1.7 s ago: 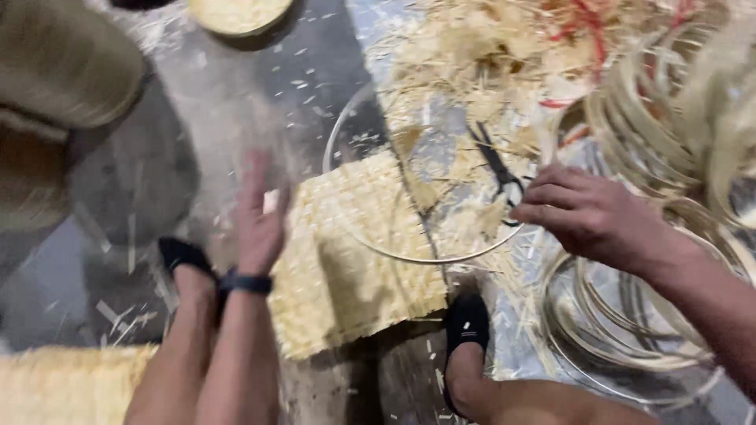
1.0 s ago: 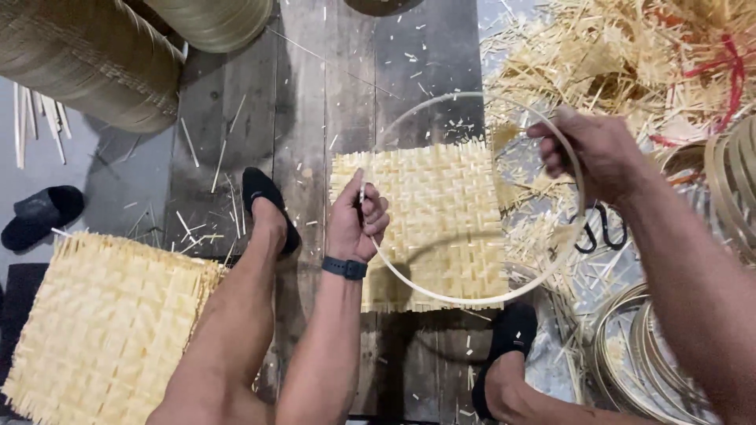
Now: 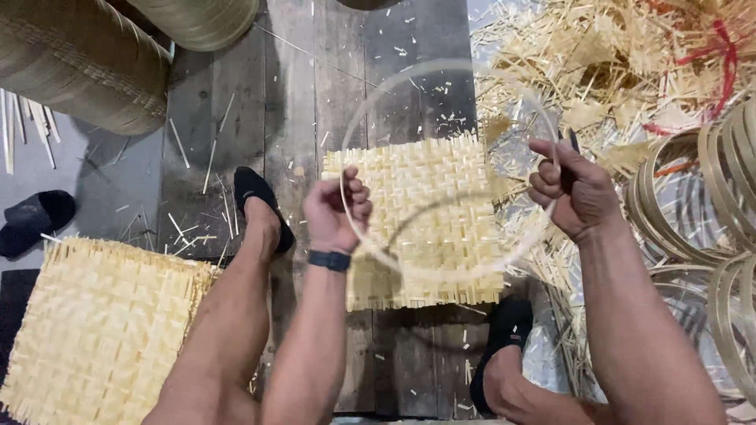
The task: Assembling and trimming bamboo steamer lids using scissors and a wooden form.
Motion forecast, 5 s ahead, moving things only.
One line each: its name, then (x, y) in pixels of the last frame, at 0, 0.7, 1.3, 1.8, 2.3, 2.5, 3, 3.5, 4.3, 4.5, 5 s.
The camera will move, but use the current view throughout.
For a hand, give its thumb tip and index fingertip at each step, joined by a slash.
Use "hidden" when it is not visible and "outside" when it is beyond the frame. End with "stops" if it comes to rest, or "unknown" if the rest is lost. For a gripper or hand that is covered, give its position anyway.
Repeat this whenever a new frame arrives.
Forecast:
thin bamboo hoop: (449, 169) (435, 153) (415, 160) (407, 224) (407, 227) (416, 231) (427, 222) (448, 214) (442, 206) (443, 208) (449, 207)
woven bamboo mat: (416, 222) (416, 222) (416, 222) (416, 222) (416, 222) (416, 222) (416, 222) (450, 204) (440, 197) (442, 200) (450, 200)
left hand: (330, 172)/(345, 176) (327, 168)/(350, 168) (315, 186)/(324, 179) (337, 234)/(331, 227) (341, 233)/(337, 229) (349, 232)/(344, 230) (362, 223)/(361, 219) (446, 136)/(443, 127) (444, 131)/(434, 147) (444, 139)/(433, 153) (421, 133)/(413, 149)
right hand: (565, 139)/(534, 144) (545, 164)/(540, 142) (505, 178)/(511, 166) (476, 217)/(481, 210) (475, 216)/(478, 213) (484, 218)/(487, 218) (509, 217)/(511, 214) (425, 253)/(421, 236) (456, 122)/(456, 131) (477, 143)/(477, 144) (493, 142)/(484, 167)

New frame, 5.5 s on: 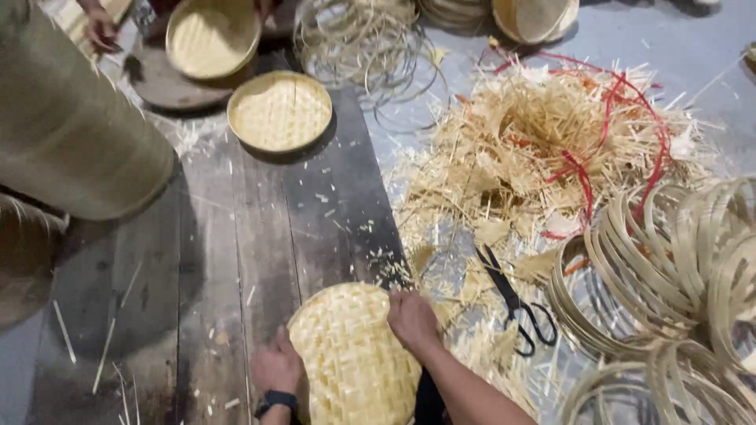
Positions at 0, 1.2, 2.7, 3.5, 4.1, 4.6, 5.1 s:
thin bamboo hoop: (352, 358) (324, 385) (343, 388) (354, 391) (349, 394) (347, 390) (347, 398)
woven bamboo mat: (352, 358) (335, 399) (363, 316) (377, 309) hidden hidden hidden
black scissors: (515, 302) (515, 302) (481, 345) (416, 334) (430, 336) stops
left hand: (284, 321)/(279, 334) (243, 376)/(264, 371) (384, 391)/(355, 344) (390, 419)/(378, 356) outside/(368, 373) outside/(359, 376) outside/(365, 393)
right hand: (395, 287)/(399, 300) (399, 344)/(386, 355) (477, 386)/(476, 388) (431, 356)/(441, 343) (448, 352)/(455, 345) (442, 354)/(454, 340) (438, 355)/(453, 345)

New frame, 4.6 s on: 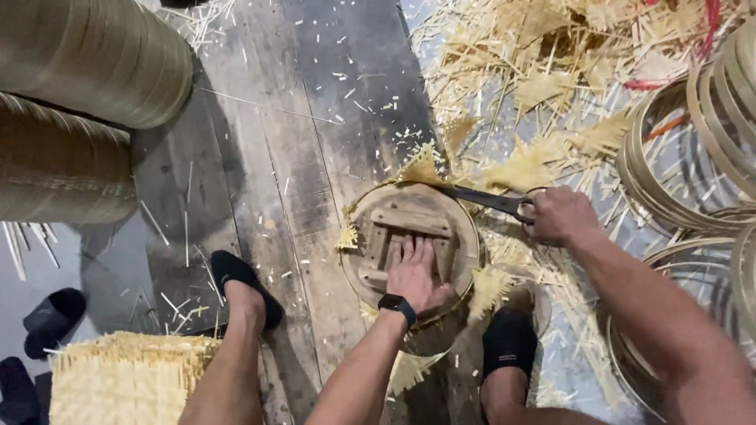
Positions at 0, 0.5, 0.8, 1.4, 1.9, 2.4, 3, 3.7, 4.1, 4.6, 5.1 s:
thin bamboo hoop: (411, 251) (412, 258) (414, 256) (412, 254) (413, 259) (405, 262) (412, 258) (407, 258) (411, 262) (419, 267) (413, 264)
round wooden form: (411, 249) (411, 255) (412, 253) (411, 254) (411, 257) (404, 260) (411, 256) (407, 257) (410, 260) (419, 267) (419, 267)
black scissors: (502, 203) (497, 210) (501, 203) (512, 209) (511, 213) (508, 194) (470, 202) (492, 202) (455, 194) (580, 190) (563, 195)
left hand: (449, 290)/(424, 241) (430, 304)/(430, 255) (419, 291)/(430, 252) (446, 282)/(430, 238) (430, 301)/(438, 245) (447, 260)/(403, 234) (442, 293)/(428, 241) (410, 298)/(429, 258) (409, 292)/(433, 268) (416, 228)/(417, 223) (449, 195)/(439, 196)
right hand: (521, 225)/(539, 211) (514, 226)/(536, 217) (519, 225)/(537, 216) (535, 223)/(551, 216) (524, 228)/(546, 220) (522, 215)/(549, 210) (485, 215)/(511, 204) (514, 213)/(527, 204) (482, 213)/(498, 193) (575, 229)/(616, 206) (488, 252)/(489, 259)

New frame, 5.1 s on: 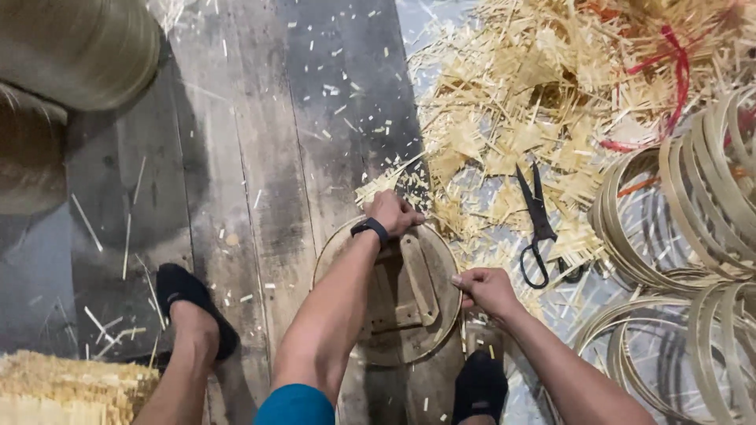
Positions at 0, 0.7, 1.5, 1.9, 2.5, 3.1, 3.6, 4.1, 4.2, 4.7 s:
thin bamboo hoop: (387, 292) (386, 295) (381, 288) (354, 337) outside stops
round wooden form: (390, 292) (386, 293) (372, 302) (350, 339) (468, 330) (360, 332) (337, 317) (337, 317) (337, 317) (352, 307)
woven bamboo mat: (65, 393) (65, 393) (65, 393) (65, 393) (65, 393) (65, 393) (65, 393) (65, 393) (65, 393) (147, 251)
ragged woven bamboo strip: (396, 179) (396, 179) (396, 179) (396, 179) (396, 179) (396, 179) (337, 147) hidden hidden hidden
left hand: (423, 218)/(412, 217) (323, 261)/(319, 261) (358, 332)/(342, 325) (347, 398)/(329, 371) (327, 170)/(333, 170) (285, 300)/(302, 300) (162, 359)/(144, 334) outside outside (192, 375)/(190, 362)
right hand: (456, 277)/(456, 283) (456, 299)/(457, 298) (369, 312)/(387, 267) (349, 344)/(351, 295) (524, 365)/(504, 300) (448, 270)/(436, 271) (375, 187)/(368, 157) (562, 220)/(562, 219) (518, 268)/(517, 262) (434, 269)/(437, 270)

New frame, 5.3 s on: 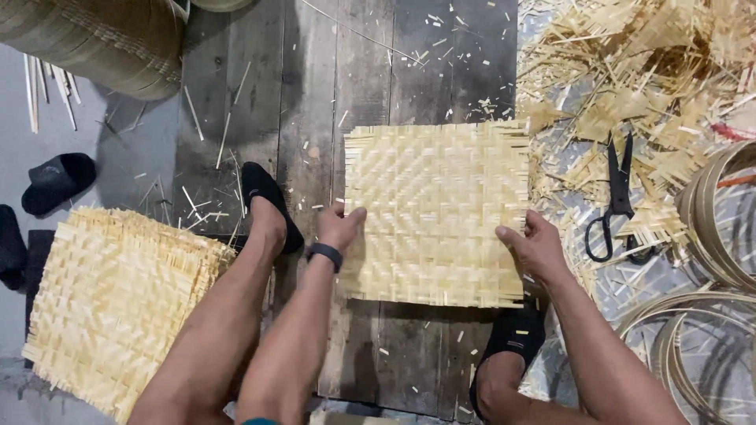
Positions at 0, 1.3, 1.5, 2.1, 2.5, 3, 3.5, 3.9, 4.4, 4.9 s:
thin bamboo hoop: hidden hidden hidden hidden outside (607, 212) (545, 311) (549, 262) (480, 188) (449, 168)
left hand: (363, 212)/(347, 211) (371, 220)/(357, 223) (368, 220)/(353, 226) (365, 218)/(345, 214) (387, 202)/(337, 173) (489, 142)/(513, 157) (451, 156)/(450, 234) (429, 162)/(446, 211) (358, 142)/(375, 158) (341, 166)/(354, 166)
right hand: (500, 230)/(505, 216) (587, 237)/(607, 212) outside outside outside outside (459, 221)/(506, 207) (470, 196)/(505, 149) (607, 94)/(571, 108) (550, 158)/(554, 134)

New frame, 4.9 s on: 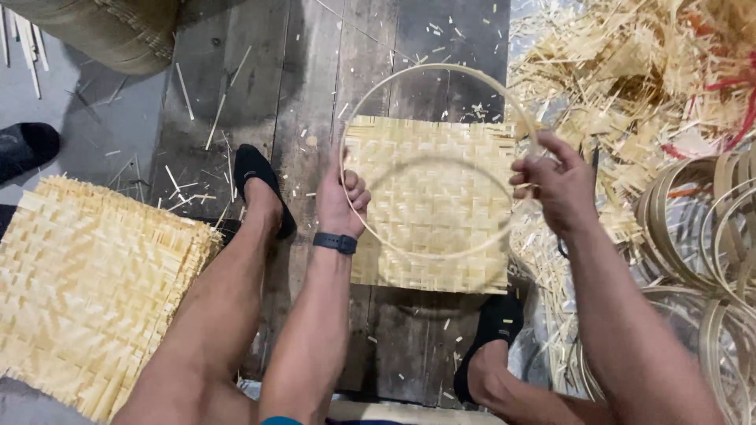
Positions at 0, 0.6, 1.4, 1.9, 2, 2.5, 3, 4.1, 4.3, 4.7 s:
woven bamboo mat: (430, 204) (430, 204) (430, 204) (430, 204) (430, 204) (432, 191) (424, 190) (399, 181) (399, 181) (408, 195)
thin bamboo hoop: (437, 162) (425, 212) (428, 219) (426, 212) (434, 188) (434, 194) (426, 187) (399, 183) (399, 183) (408, 195)
left hand: (332, 153)/(344, 154) (349, 212)/(341, 197) (349, 220)/(343, 216) (349, 193)/(336, 184) (362, 174)/(350, 154) (423, 124)/(421, 125) (418, 121)/(410, 133) (294, 150)/(299, 160) (282, 167)/(288, 181) (334, 149)/(334, 154)
right hand: (528, 158)/(531, 137) (494, 210)/(498, 202) (492, 212)/(497, 209) (486, 203)/(497, 193) (441, 220)/(464, 192) (403, 238)/(402, 207) (447, 123)/(445, 125) (536, 150)/(538, 155) (626, 188)/(633, 198) (484, 234)/(490, 230)

